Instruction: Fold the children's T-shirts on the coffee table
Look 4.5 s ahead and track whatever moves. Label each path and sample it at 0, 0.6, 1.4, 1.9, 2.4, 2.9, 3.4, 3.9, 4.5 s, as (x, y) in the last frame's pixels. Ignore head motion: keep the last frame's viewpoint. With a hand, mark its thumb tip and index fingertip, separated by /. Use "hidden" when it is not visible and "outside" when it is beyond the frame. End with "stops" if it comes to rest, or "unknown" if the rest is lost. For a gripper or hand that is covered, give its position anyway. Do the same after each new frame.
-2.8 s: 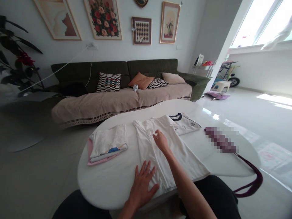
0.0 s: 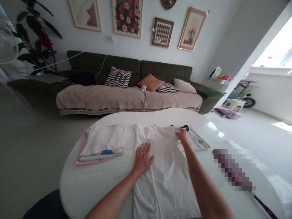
white T-shirt with pink rainbow print: (164, 165) (156, 174) (153, 175) (153, 173) (154, 173) (153, 173) (153, 170) (153, 167) (154, 161)
right hand: (175, 132)/(175, 129) (178, 175)/(179, 166) (177, 192)/(170, 185) (173, 186)/(168, 177) (173, 186)/(168, 177) (173, 187)/(169, 176) (174, 187)/(169, 176) (175, 179)/(170, 174) (164, 128)/(159, 125)

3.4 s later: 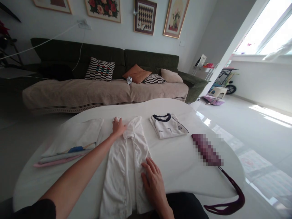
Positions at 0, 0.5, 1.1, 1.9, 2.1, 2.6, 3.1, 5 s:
white T-shirt with pink rainbow print: (128, 161) (128, 158) (133, 153) (131, 153) (130, 154) (129, 156) (129, 164) outside
left hand: (128, 126)/(125, 119) (135, 129)/(133, 123) (134, 129)/(132, 122) (134, 129)/(131, 122) (134, 129)/(132, 122) (134, 129)/(131, 123) (129, 135)/(128, 128) outside
right hand: (146, 175)/(142, 165) (147, 168)/(143, 163) (144, 119)/(141, 116) (140, 113)/(140, 113) (133, 123)/(133, 119) (132, 159)/(135, 145) outside/(143, 196) outside

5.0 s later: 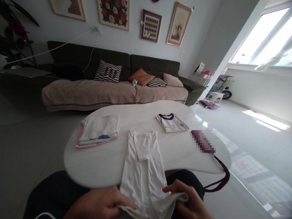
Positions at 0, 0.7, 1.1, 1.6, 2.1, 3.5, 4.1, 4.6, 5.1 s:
white T-shirt with pink rainbow print: (144, 173) (145, 139) (144, 144) (142, 143) (143, 145) (142, 166) (144, 165) (146, 165) (160, 163)
left hand: (123, 214)/(133, 214) (133, 128)/(136, 128) (134, 128)/(133, 129) (135, 131)/(136, 127) (142, 139)/(141, 132) (125, 209)/(141, 213) (128, 166)/(136, 164) (134, 171)/(133, 164) (145, 172)/(138, 157)
right hand: (175, 198)/(170, 195) (154, 130)/(152, 129) (153, 130)/(152, 131) (150, 132)/(148, 129) unknown

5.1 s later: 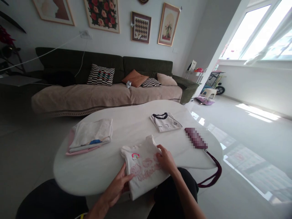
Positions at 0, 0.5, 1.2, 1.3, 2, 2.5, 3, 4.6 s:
white T-shirt with pink rainbow print: (144, 165) (168, 135) (168, 121) stops
white T-shirt with blue print: (92, 132) (92, 132) (92, 132) (92, 132) (93, 131) (130, 176) (129, 165) (165, 207)
left hand: (135, 174)/(130, 160) (161, 141)/(157, 130) (151, 134)/(147, 130) (137, 136)/(135, 132) (95, 132)/(96, 133) (119, 180)/(126, 171) (119, 181)/(129, 174) (72, 185)/(78, 180)
right hand: (160, 155)/(156, 148) (179, 132)/(177, 128) (161, 129)/(161, 125) (161, 130)/(161, 125) (155, 164)/(154, 154) (139, 166)/(139, 154) (137, 179)/(135, 176) (243, 193)/(230, 170)

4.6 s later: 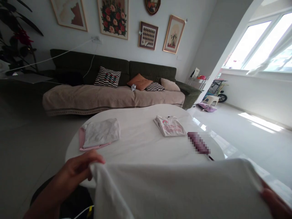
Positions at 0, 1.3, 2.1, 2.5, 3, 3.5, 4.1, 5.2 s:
white T-shirt with blue print: (176, 192) (140, 143) (141, 145) (140, 145) (141, 148) (143, 150) (143, 149) (140, 148)
left hand: (99, 166)/(102, 164) (112, 158)/(115, 155) (115, 159)/(115, 154) (114, 157)/(114, 153) (114, 161)/(113, 156) (145, 133)/(145, 127) (143, 129)/(141, 123) unknown
right hand: (244, 186)/(233, 167) (168, 155)/(166, 152) (168, 156)/(166, 153) (168, 157)/(166, 152) (171, 145)/(169, 146) (162, 126)/(164, 127) (168, 121)/(171, 119) (126, 151)/(129, 142)

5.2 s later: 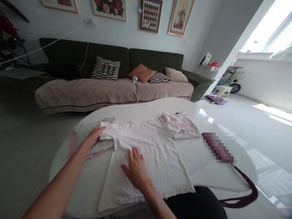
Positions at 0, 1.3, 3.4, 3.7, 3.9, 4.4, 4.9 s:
white T-shirt with blue print: (144, 160) (155, 160) (150, 160) (145, 162) (145, 162) stops
right hand: (124, 166)/(129, 152) (135, 187)/(131, 176) (161, 118)/(160, 117) (134, 134)/(134, 133) (154, 146)/(154, 142) (158, 180)/(152, 179) (164, 191)/(157, 172)

